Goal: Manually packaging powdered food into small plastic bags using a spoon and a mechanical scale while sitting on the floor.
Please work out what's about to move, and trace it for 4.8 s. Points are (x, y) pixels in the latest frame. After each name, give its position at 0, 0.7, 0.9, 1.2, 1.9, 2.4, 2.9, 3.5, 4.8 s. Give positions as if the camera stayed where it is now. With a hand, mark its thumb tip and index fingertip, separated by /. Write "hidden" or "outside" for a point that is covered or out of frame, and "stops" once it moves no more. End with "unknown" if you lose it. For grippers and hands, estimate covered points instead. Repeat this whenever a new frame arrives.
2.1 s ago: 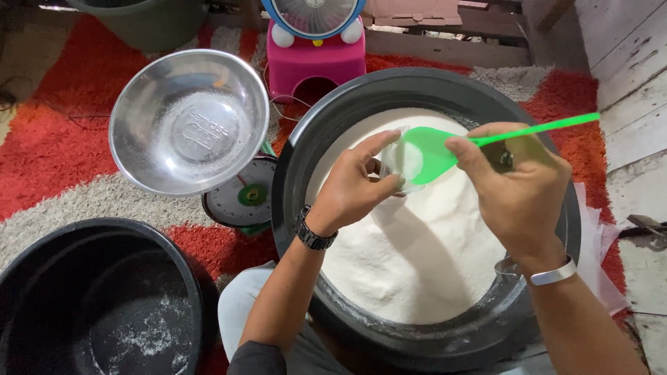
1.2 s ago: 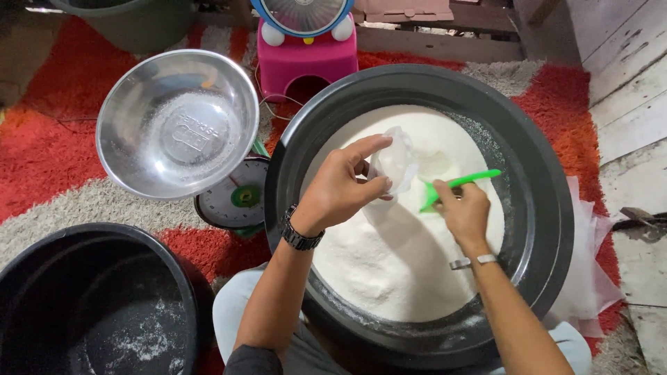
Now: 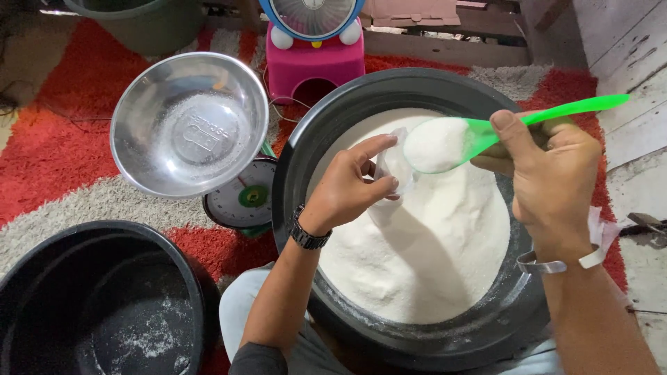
green plastic spoon: (486, 132) (469, 143) (468, 142) (464, 145) (463, 147) (460, 142) (497, 161) (435, 187) (489, 162)
right hand: (503, 117)/(507, 123) (470, 131)/(479, 136) (470, 132)/(477, 138) (467, 134)/(475, 140) (462, 136)/(470, 139) (455, 137)/(467, 142) (478, 157)/(503, 140) (433, 197)/(427, 181) (505, 153)/(504, 158)

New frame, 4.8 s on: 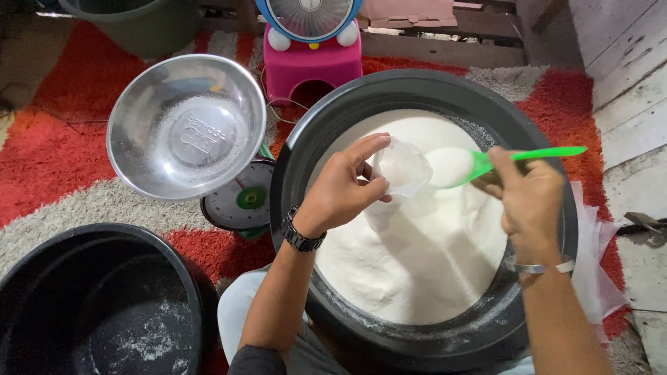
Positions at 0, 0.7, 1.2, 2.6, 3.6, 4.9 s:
green plastic spoon: (485, 161) (468, 145) (467, 147) (436, 212) stops
small clear plastic bag of powder: (399, 174) (389, 176) (388, 176) (395, 172) (426, 180) (435, 190)
left hand: (381, 184)/(388, 140) (381, 185)/(388, 142) (380, 185)/(387, 143) (377, 193)/(388, 123) (401, 161)/(410, 153) (435, 186)/(457, 176)
right hand: (500, 152)/(500, 157) (470, 133)/(478, 137) (468, 136)/(479, 142) (416, 177)/(429, 125) (466, 162)/(461, 163) (417, 188)/(412, 170)

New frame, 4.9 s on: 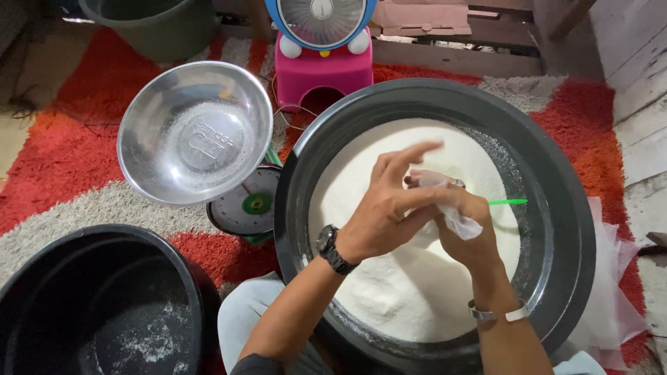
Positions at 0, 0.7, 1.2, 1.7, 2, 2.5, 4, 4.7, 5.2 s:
small clear plastic bag of powder: (438, 203) (467, 201) (481, 195) (349, 112) (238, 126) (242, 135) (241, 133) (240, 137) (303, 87)
left hand: (438, 199)/(461, 190) (439, 195)/(430, 172) (403, 232)/(404, 230) (427, 260)/(426, 241) (419, 250)/(418, 230) (385, 241)/(385, 229) (413, 238)/(402, 247) (411, 237)/(401, 231) (384, 211)/(383, 213)
right hand: (420, 200)/(416, 182) (527, 171)/(498, 178) (561, 177)/(537, 173) (401, 67)/(375, 71) (268, 72)/(244, 84) (241, 88)/(248, 99) (402, 116)/(416, 148) (250, 108)/(258, 113) (306, 49)/(299, 34)

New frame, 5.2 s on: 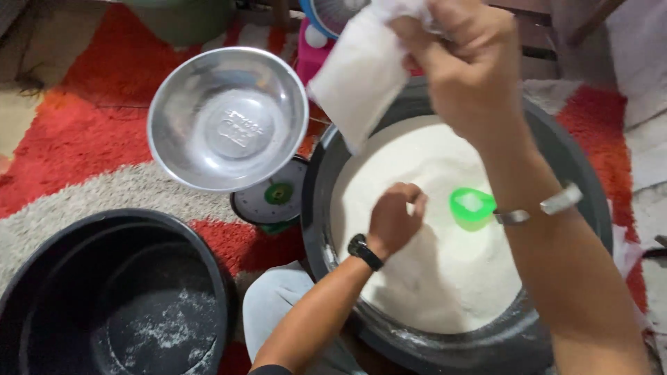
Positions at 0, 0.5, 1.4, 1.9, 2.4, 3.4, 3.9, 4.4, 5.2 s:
small clear plastic bag of powder: (362, 71) (444, 191) (453, 197) (455, 198) (457, 200) (459, 211) (455, 213) (453, 214) (448, 214)
left hand: (422, 200)/(420, 202) (435, 184)/(433, 150) (453, 171)/(458, 165) (446, 171)/(455, 164) (475, 196)/(497, 151) (459, 194)/(462, 191) (462, 198)/(460, 193) (460, 197)/(458, 193) (456, 195)/(454, 202)
right hand: (398, 30)/(392, 13) (481, 182)/(474, 177) (504, 189)/(508, 190) (528, 177)/(527, 174) (508, 184)/(495, 198) (485, 196)/(481, 203) (475, 198)/(470, 204) (476, 203)/(468, 205) (474, 204)/(467, 199)

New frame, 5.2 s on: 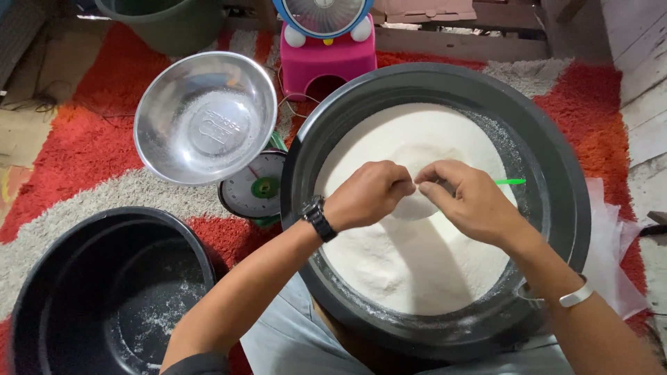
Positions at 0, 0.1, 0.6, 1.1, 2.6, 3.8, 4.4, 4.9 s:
small clear plastic bag of powder: (414, 204) (410, 206) (409, 205) (412, 208) (398, 209) (404, 211) (402, 210) (406, 214)
left hand: (404, 184)/(406, 191) (402, 185)/(404, 195) (401, 184)/(403, 187) (403, 193)/(406, 191) (401, 225)/(387, 205) (400, 193)/(408, 191) (403, 189)/(406, 186) (401, 205)/(401, 197)
right hand: (421, 191)/(417, 187) (420, 193)/(415, 188) (417, 193)/(412, 184) (422, 196)/(416, 191) (406, 184)/(398, 185) (419, 196)/(415, 201) (414, 200)/(410, 196) (413, 200)/(408, 196)

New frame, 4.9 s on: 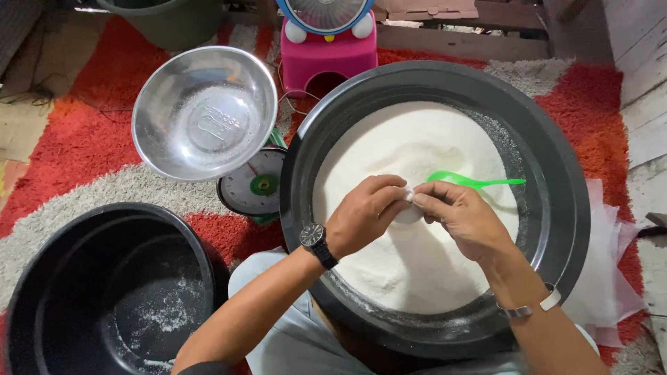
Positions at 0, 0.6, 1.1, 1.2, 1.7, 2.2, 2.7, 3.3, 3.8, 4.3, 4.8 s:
small clear plastic bag of powder: (407, 211) (405, 204) (409, 205) (410, 202) (398, 218) (401, 220) (402, 219) (404, 219) (407, 220) (399, 218) (397, 180)
left hand: (402, 202)/(403, 194) (390, 195)/(384, 199) (391, 192)/(388, 201) (394, 191)/(392, 198) (405, 190)/(407, 201) (398, 201)/(403, 193) (400, 197)/(406, 195) (397, 198)/(400, 196) (400, 205)/(397, 204) (390, 211)/(388, 199) (399, 195)/(365, 140)
right hand: (415, 198)/(409, 194) (421, 200)/(423, 203) (423, 195)/(425, 198) (427, 186)/(428, 191) (412, 189)/(405, 188) (414, 195)/(413, 195) (414, 201)/(413, 198) (412, 202)/(404, 198) (405, 203)/(405, 200) (409, 199)/(407, 202) (439, 164)/(414, 169)

